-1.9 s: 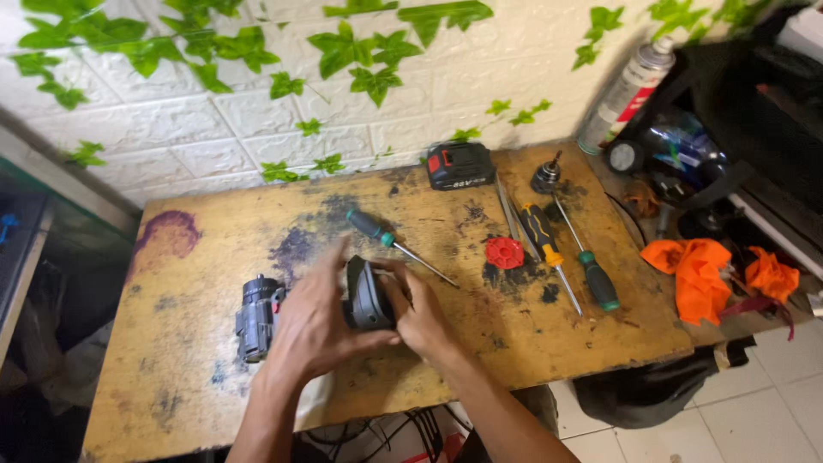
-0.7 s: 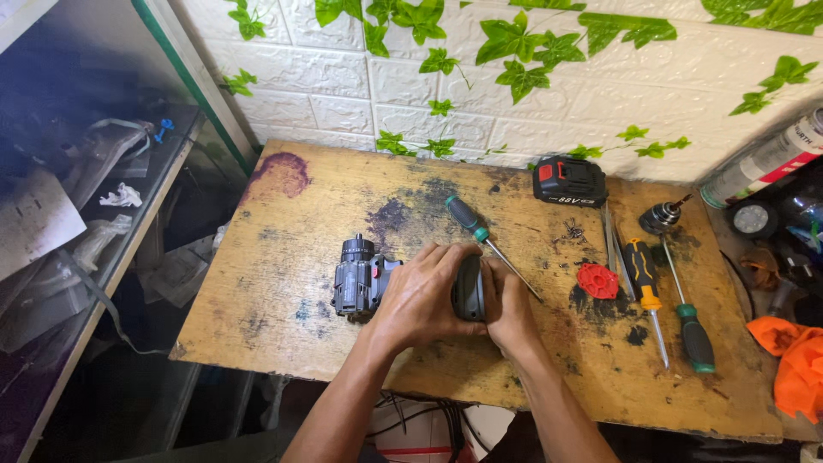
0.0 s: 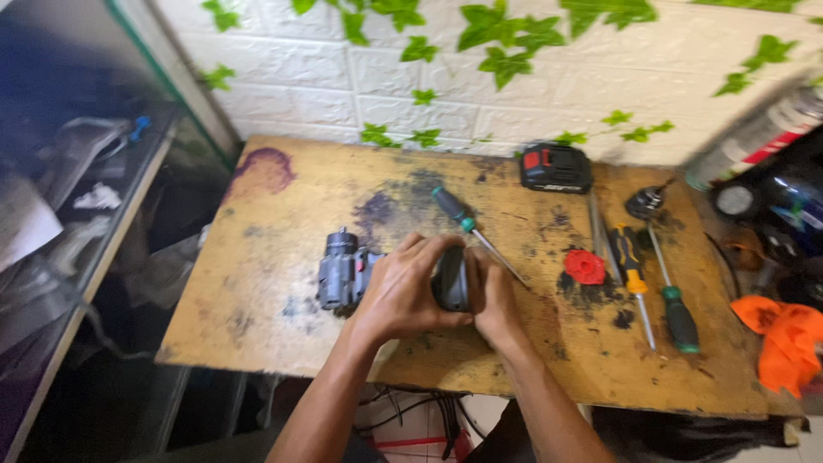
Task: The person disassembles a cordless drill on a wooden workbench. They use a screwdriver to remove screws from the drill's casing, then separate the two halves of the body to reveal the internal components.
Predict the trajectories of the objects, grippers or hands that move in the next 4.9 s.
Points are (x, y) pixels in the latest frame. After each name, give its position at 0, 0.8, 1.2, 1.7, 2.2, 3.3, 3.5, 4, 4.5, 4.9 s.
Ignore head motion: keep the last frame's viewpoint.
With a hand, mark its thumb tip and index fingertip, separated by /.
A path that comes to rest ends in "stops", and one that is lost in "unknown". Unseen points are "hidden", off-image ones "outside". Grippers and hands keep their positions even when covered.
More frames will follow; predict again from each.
grey cordless drill: (383, 277) (403, 275) (401, 272) (401, 278) (401, 277) (401, 272) (398, 267) (417, 275) (392, 270) (392, 271)
left hand: (466, 325)/(461, 246) (478, 329)/(460, 249) (472, 310)/(472, 279) (478, 318)/(490, 289) (482, 321)/(494, 291) (480, 315)/(489, 278) (483, 309)/(485, 270) (385, 318)/(377, 203) (395, 304)/(342, 236) (390, 305)/(342, 237)
right hand: (471, 253)/(458, 269) (472, 226)/(450, 254) (457, 215)/(463, 250) (468, 218)/(465, 236) (478, 228)/(463, 247) (468, 218)/(458, 233) (465, 218)/(451, 231) (504, 241)/(483, 231) (414, 306)/(408, 260) (403, 298)/(404, 254)

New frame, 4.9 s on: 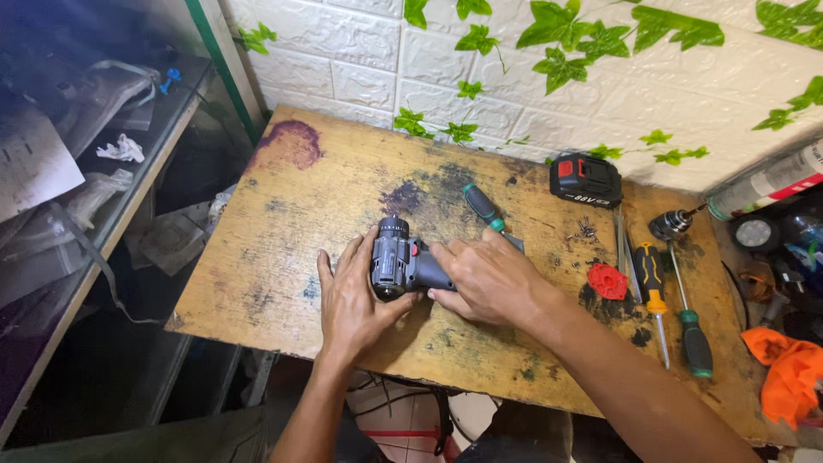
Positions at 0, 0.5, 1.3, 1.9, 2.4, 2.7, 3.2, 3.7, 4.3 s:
grey cordless drill: (424, 266) (425, 267) (434, 273) (447, 282) (452, 281) (454, 276) (445, 242) (432, 238) (444, 238)
long green-handled flathead screwdriver: (689, 320) (689, 320) (689, 320) (689, 320) (689, 320) (689, 320) (689, 320) (685, 301) (737, 320)
left hand: (419, 301)/(376, 225) (409, 292)/(371, 234) (423, 301)/(389, 245) (416, 299)/(378, 249) (420, 288)/(384, 241) (418, 289)/(385, 243) (428, 264)/(395, 203) (427, 280)/(364, 230) (405, 305)/(407, 224)
right hand: (433, 295)/(436, 250) (419, 311)/(429, 247) (338, 229)/(378, 249) (547, 241)/(539, 224) (522, 287)/(534, 267) (523, 282)/(535, 262) (679, 259)/(648, 247) (684, 311)/(682, 311) (740, 345)/(747, 328)

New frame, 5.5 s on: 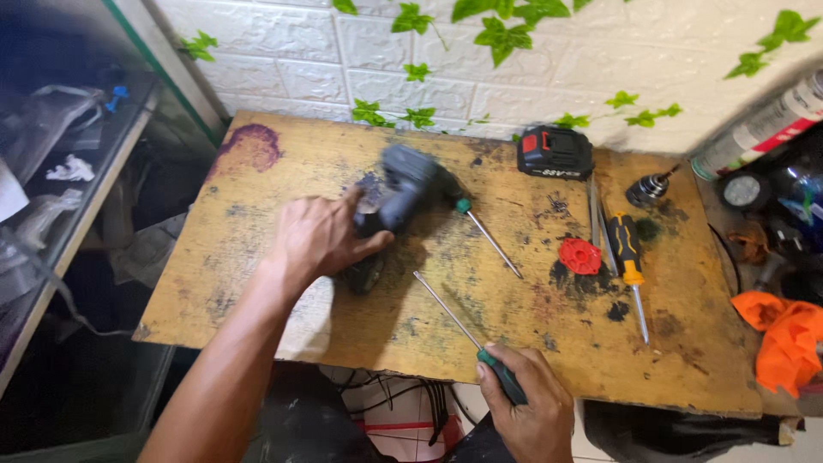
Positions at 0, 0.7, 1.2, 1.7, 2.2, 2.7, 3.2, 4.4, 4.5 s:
grey cordless drill: (390, 212) (319, 207) (308, 217) (312, 219) (311, 215) (315, 216) (316, 213) (340, 214) (341, 211)
long green-handled flathead screwdriver: (487, 358) (450, 347) (432, 348) (435, 341) (438, 328) (441, 338) (436, 345) (455, 356) (467, 353)
left hand: (392, 237)/(354, 201) (361, 298)/(372, 248) (343, 270)/(337, 260) (341, 273)/(336, 260) (345, 271)/(341, 260) (350, 270)/(351, 257) (356, 261)/(352, 251) (359, 237)/(361, 222) (352, 243)/(345, 218)
right hand: (482, 367)/(489, 347) (453, 353)/(456, 337) (438, 358)/(443, 342) (443, 350)/(446, 335) (451, 341)/(449, 326) (447, 347)/(451, 338) (441, 353)/(443, 338) (461, 365)/(465, 343) (471, 361)/(475, 339)

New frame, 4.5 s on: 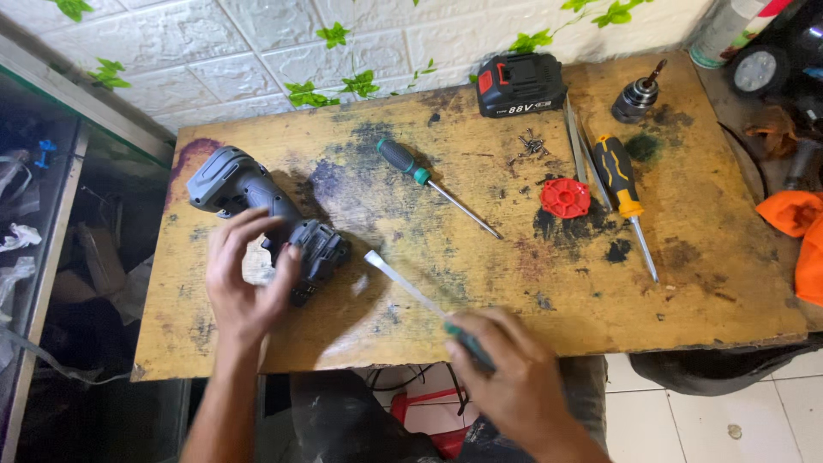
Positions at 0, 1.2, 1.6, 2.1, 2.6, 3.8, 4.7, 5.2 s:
grey cordless drill: (273, 216) (296, 232) (297, 231) (302, 234) (304, 236) (315, 239) (293, 232) (277, 234)
long green-handled flathead screwdriver: (455, 331) (482, 265) (481, 265) (482, 266) (481, 266) stops
left hand: (293, 247)/(281, 222) (313, 309)/(281, 269) (316, 310)/(281, 268) (316, 311)/(283, 271) (316, 311)/(284, 274) (325, 313)/(289, 293) (313, 317)/(290, 284) (336, 294)/(307, 247)
right hand: (450, 343)/(450, 319) (487, 283)/(482, 252) (486, 279)/(480, 253) (488, 284)/(482, 254) (486, 281)/(481, 255) stops

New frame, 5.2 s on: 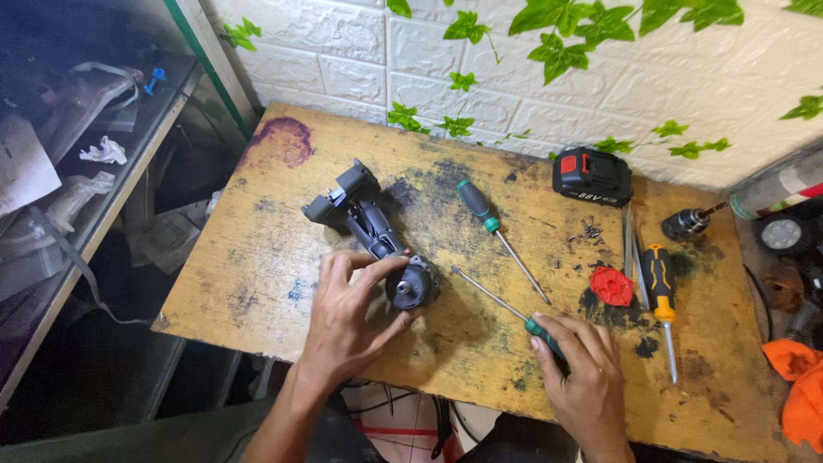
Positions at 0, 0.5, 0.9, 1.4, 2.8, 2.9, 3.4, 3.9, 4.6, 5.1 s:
grey cordless drill: (379, 238) (388, 236) (389, 237) (400, 235) (374, 241) stops
long green-handled flathead screwdriver: (532, 327) (534, 325) (534, 325) (538, 361) (472, 390) (477, 380) (491, 392) (480, 369) (524, 331) (531, 311)
left hand: (414, 311)/(404, 260) (441, 306)/(394, 264) (436, 304)/(396, 266) (412, 319)/(403, 266) (383, 320)/(363, 285) (382, 321)/(361, 286) (382, 327)/(363, 282) (380, 328)/(367, 280) (386, 329)/(362, 281) (364, 330)/(360, 285)
right hand: (535, 341)/(535, 314) (537, 344)/(537, 313) (535, 343)/(535, 315) (541, 375)/(546, 358) (472, 405)/(469, 383) (475, 393)/(475, 369) (495, 406)/(488, 388) (479, 391)/(474, 359) (518, 345)/(520, 324) (380, 326)/(385, 317)

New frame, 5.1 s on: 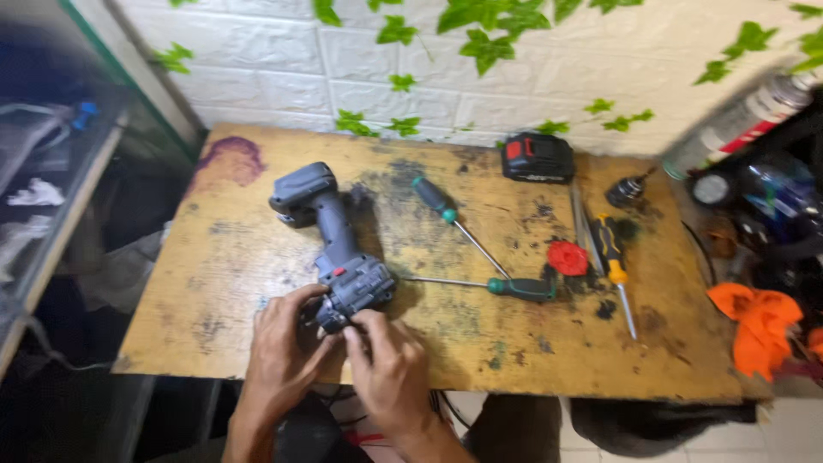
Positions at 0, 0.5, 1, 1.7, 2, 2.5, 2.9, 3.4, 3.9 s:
C-shaped metal clip: hidden (330, 320) (347, 344) (386, 356) (519, 215) (491, 201) stops
round red plastic cover: (567, 258) (567, 258) (567, 258) (567, 258) (563, 253) (557, 244) (552, 236) stops
left hand: (335, 337)/(325, 293) (333, 345)/(327, 300) (345, 340)/(330, 306) (343, 329)/(327, 297) (347, 327)/(330, 299) (345, 330)/(330, 299) (347, 329)/(329, 299) (354, 334)/(316, 295) (359, 326)/(312, 259)
right hand: (348, 329)/(352, 320) (346, 334)/(347, 325) (400, 304)/(406, 297) (396, 372)/(407, 365) (526, 237)/(525, 227) (507, 240)/(542, 224) (534, 228)/(539, 226) (524, 229)/(526, 224) (530, 226)/(532, 219)

